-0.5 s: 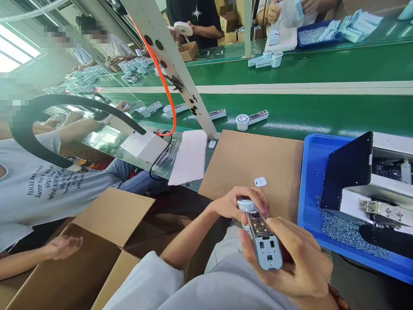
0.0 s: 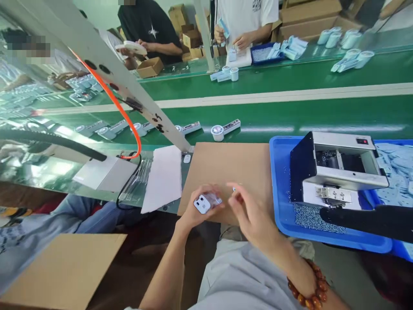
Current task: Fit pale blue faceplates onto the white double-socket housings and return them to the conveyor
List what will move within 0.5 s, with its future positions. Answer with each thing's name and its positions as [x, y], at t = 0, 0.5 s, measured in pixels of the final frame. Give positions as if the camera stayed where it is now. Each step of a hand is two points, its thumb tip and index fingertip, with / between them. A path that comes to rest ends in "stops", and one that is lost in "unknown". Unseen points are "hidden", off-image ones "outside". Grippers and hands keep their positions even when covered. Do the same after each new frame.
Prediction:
white socket housing: [206, 202] [221, 195]
pale blue faceplate: [234, 189] [251, 186]
left hand: [225, 204]/[217, 197] [234, 198]/[224, 179]
right hand: [229, 198]/[225, 186] [244, 184]/[242, 184]

